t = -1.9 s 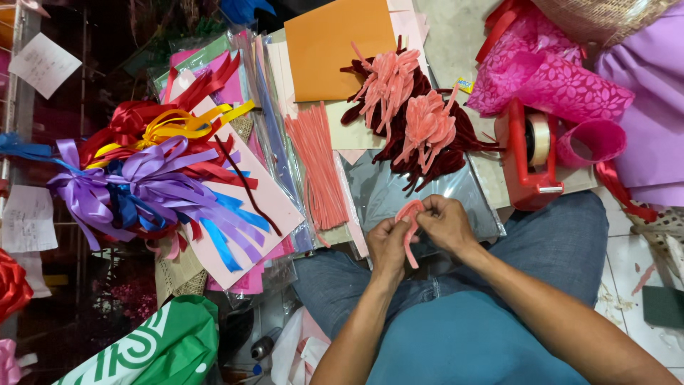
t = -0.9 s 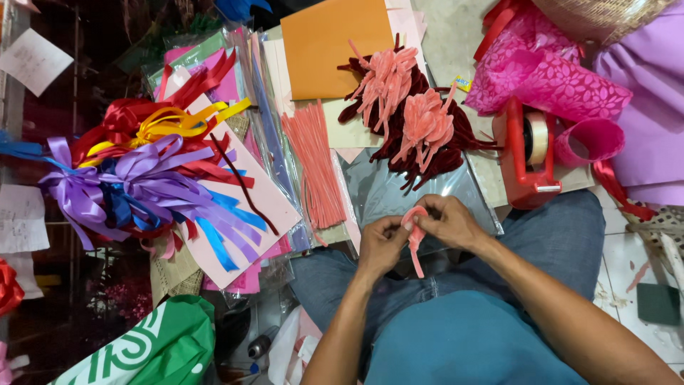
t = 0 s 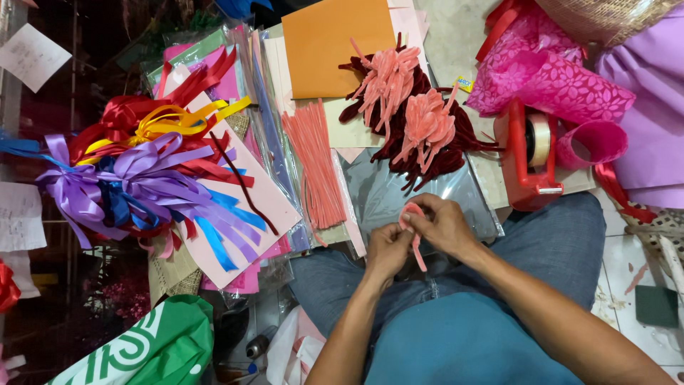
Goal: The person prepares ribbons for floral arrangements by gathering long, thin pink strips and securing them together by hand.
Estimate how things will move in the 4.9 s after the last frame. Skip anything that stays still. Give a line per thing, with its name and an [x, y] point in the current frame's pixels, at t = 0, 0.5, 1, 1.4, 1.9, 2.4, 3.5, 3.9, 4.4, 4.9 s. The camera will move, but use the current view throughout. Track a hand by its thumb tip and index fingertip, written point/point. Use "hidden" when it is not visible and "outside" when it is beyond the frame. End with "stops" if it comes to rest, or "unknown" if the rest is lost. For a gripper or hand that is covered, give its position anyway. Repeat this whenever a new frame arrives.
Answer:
pink pipe-cleaner petal: [411, 216] [418, 221] [417, 233] [414, 227] [415, 231] [411, 231] [407, 228] [394, 214] stops
left hand: [413, 228]/[416, 235] [415, 226]/[422, 244] [427, 238]/[431, 254] [414, 228]/[420, 231] [409, 222]/[414, 224] [406, 219]/[418, 225] [406, 212]/[409, 215] [390, 203]/[393, 214] [379, 210]/[385, 215] [382, 210]/[386, 217]
right hand: [404, 217]/[404, 207] [415, 198]/[419, 215] [409, 207]/[414, 228] [412, 200]/[416, 224] [404, 215]/[416, 229] [406, 215]/[416, 231] [408, 221]/[411, 222] [394, 234]/[393, 244] [401, 240]/[406, 255] [405, 226]/[400, 232]

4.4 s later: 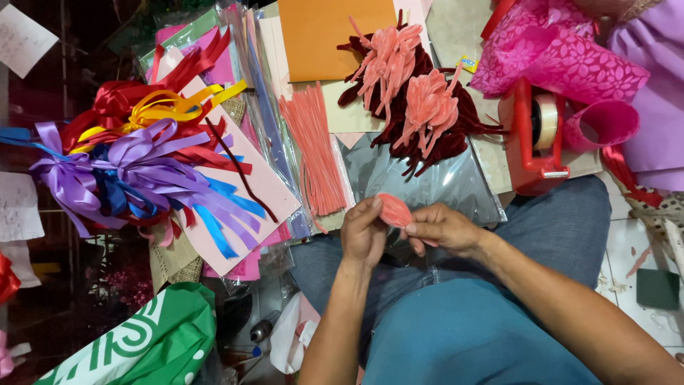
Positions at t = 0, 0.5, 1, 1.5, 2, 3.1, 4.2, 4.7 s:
pink pipe-cleaner petal: [393, 211] [394, 205] [401, 207] [406, 207] [410, 211] [407, 222] [403, 208] [405, 225]
left hand: [380, 196]/[385, 201] [382, 197]/[386, 204] [393, 203]/[390, 194] [402, 200]/[402, 195] [404, 201]/[407, 197] [396, 203]/[410, 204] [392, 186]/[393, 199] [405, 197]/[404, 210]
right hand: [402, 227]/[407, 242] [406, 212]/[401, 218] [406, 214]/[406, 226] [409, 210]/[409, 228] [413, 212]/[415, 230] [401, 214]/[402, 231] [408, 216]/[408, 218] [414, 218]/[412, 219]

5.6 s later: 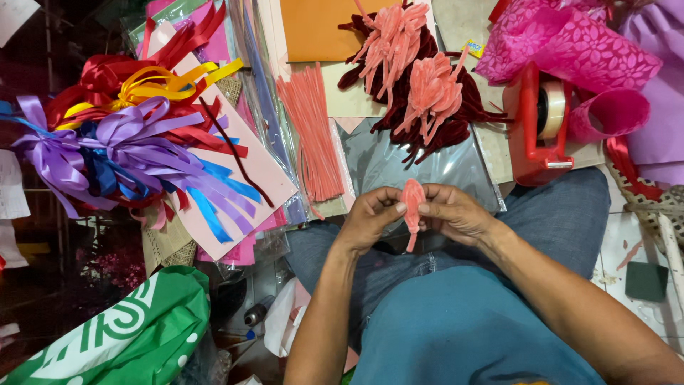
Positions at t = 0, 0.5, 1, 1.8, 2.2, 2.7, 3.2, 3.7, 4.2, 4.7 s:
pink pipe-cleaner petal: [413, 202] [413, 192] [422, 199] [429, 186] [421, 180] [407, 196] stops
left hand: [410, 204]/[410, 197] [416, 218]/[411, 213] [424, 234]/[422, 226] [414, 231]/[406, 207] [410, 211]/[414, 201] [412, 197]/[401, 183] [406, 192]/[398, 186] [400, 189]/[398, 189] [399, 183]/[398, 180] [399, 177]/[399, 176]
right hand: [415, 205]/[413, 201] [410, 195]/[410, 197] [406, 199]/[415, 211] [418, 182]/[425, 193] [406, 202]/[404, 200] [403, 216]/[408, 222] [411, 200]/[408, 217] [409, 206]/[411, 226] [412, 201]/[409, 218] [411, 205]/[406, 216]

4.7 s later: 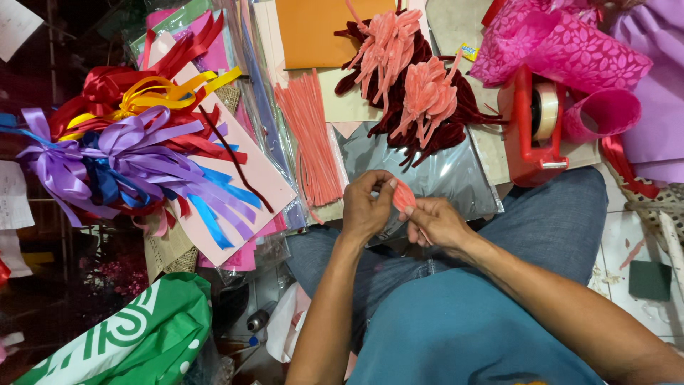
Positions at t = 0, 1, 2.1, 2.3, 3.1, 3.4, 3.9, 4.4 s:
pink pipe-cleaner petal: [403, 197] [392, 189] [399, 184] [407, 192] [437, 100] [436, 98] [432, 92] [393, 168]
left hand: [394, 181]/[394, 180] [374, 173]/[382, 168] [402, 203]/[399, 197] [409, 210]/[403, 202] [353, 235]/[350, 232] [358, 235]/[357, 232] [362, 229]/[362, 224] [400, 176]/[388, 166]
right hand: [407, 208]/[403, 219] [405, 210]/[395, 211] [410, 209]/[404, 198] [405, 206]/[400, 203] [432, 125]/[438, 123] [431, 122]/[445, 112] [445, 103]/[444, 102] [406, 182]/[401, 185]

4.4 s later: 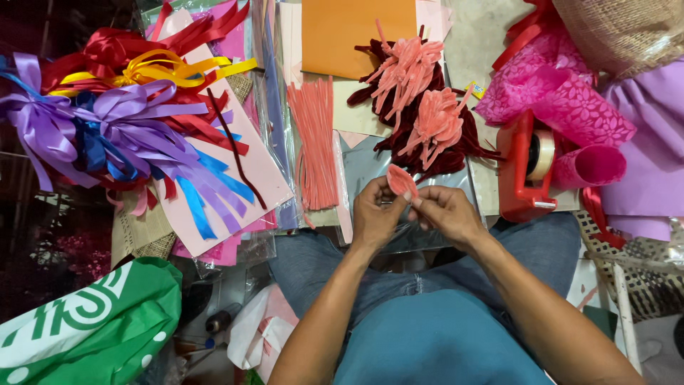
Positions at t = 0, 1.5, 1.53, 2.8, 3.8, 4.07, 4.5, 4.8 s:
pink pipe-cleaner petal: [402, 183] [406, 190] [407, 189] [432, 126] hidden hidden hidden hidden
small bunch of long pink pipe cleaners: hidden hidden hidden hidden [393, 208] [407, 206] [418, 211] [409, 214]
left hand: [409, 192]/[398, 180] [394, 170]/[403, 163] [393, 170]/[401, 164] [343, 181]/[340, 177] [385, 237]/[388, 237] [395, 259]/[398, 261] [399, 267]/[401, 264] [407, 224]/[405, 216]
right hand: [413, 199]/[407, 201] [410, 203]/[407, 218] [411, 203]/[407, 216] [429, 169]/[430, 164] [408, 183]/[398, 177] [417, 177]/[402, 175] [420, 178]/[415, 180] [414, 187]/[409, 189]

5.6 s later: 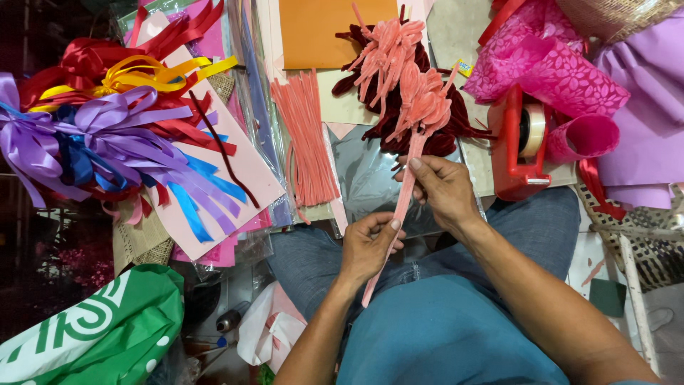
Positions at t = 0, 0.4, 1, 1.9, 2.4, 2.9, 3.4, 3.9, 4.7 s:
small bunch of long pink pipe cleaners: [402, 209] [401, 211] [401, 211] [404, 217] [398, 209] [387, 200] [392, 199] [406, 189] [404, 201]
left hand: [397, 221]/[398, 216] [397, 221]/[399, 216] [398, 220]/[400, 215] [401, 225]/[402, 220] [389, 225]/[393, 221] [382, 209]/[385, 207] [386, 206]/[391, 207] [396, 206]/[403, 207] [402, 205]/[407, 214]
right hand: [414, 159]/[403, 157] [408, 160]/[401, 155] [415, 150]/[406, 148] [415, 150]/[418, 128] [434, 136]/[439, 119] [421, 174]/[429, 140] [403, 202]/[399, 205] [405, 165]/[401, 163] [397, 162]/[394, 155]

